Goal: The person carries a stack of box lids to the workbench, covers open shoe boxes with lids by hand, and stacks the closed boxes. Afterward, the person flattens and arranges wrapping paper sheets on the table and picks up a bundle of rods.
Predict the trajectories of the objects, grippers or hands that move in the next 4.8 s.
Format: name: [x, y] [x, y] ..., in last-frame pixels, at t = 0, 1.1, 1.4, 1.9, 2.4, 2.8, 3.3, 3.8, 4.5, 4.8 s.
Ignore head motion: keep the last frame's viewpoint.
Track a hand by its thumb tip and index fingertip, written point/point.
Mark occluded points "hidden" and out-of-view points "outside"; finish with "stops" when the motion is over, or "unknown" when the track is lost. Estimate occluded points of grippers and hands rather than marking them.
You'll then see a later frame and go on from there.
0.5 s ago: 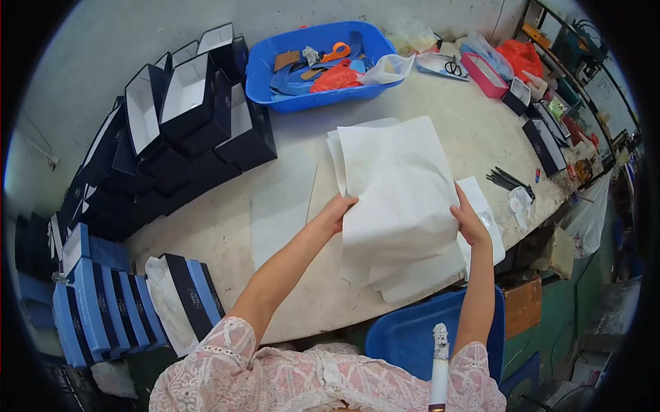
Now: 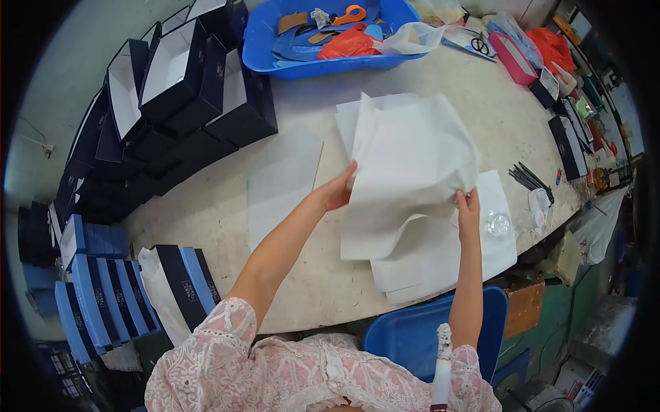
stack of large white paper sheets: [409, 180] [410, 191] [403, 197] [401, 237] [450, 208] stops
white wrapping paper sheet: [282, 185] [285, 193] [285, 200] [372, 161] [393, 178] [394, 173] [398, 200] [400, 192] stops
left hand: [362, 167]/[371, 172] [259, 217]/[240, 213] [256, 211]/[257, 205] [390, 224]/[410, 214] [406, 249]/[422, 240] [382, 203]/[384, 187] [426, 274]/[440, 254] [432, 277]/[441, 257] [426, 269]/[434, 247] [438, 259]/[446, 237]
right hand: [456, 192]/[458, 182] [445, 190]/[454, 183] [445, 200]/[444, 195] [440, 206]/[447, 198] [418, 212]/[428, 192] [440, 229]/[436, 222] [508, 231]/[534, 231] [504, 231]/[532, 230] [482, 261]/[496, 250] [534, 260]/[541, 256]

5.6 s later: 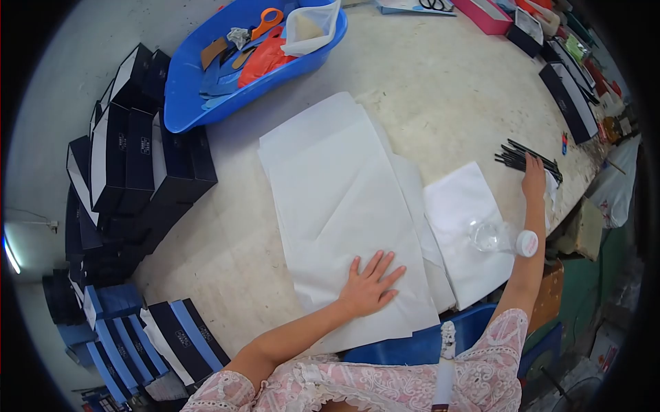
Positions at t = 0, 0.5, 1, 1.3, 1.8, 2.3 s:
bundle of black rods: [526, 161] [529, 164] [527, 114] [539, 113] [333, 238] [284, 286]
left hand: [394, 291]/[402, 269] [393, 292]/[402, 269] [392, 293]/[401, 271] [390, 295]/[398, 271] [318, 348]/[325, 336] [266, 371]/[268, 362]
right hand: [530, 171]/[528, 154] [523, 173]/[521, 164] [533, 118]/[529, 98] [491, 80]/[483, 62] [331, 223]/[347, 207] [287, 272]/[279, 255]

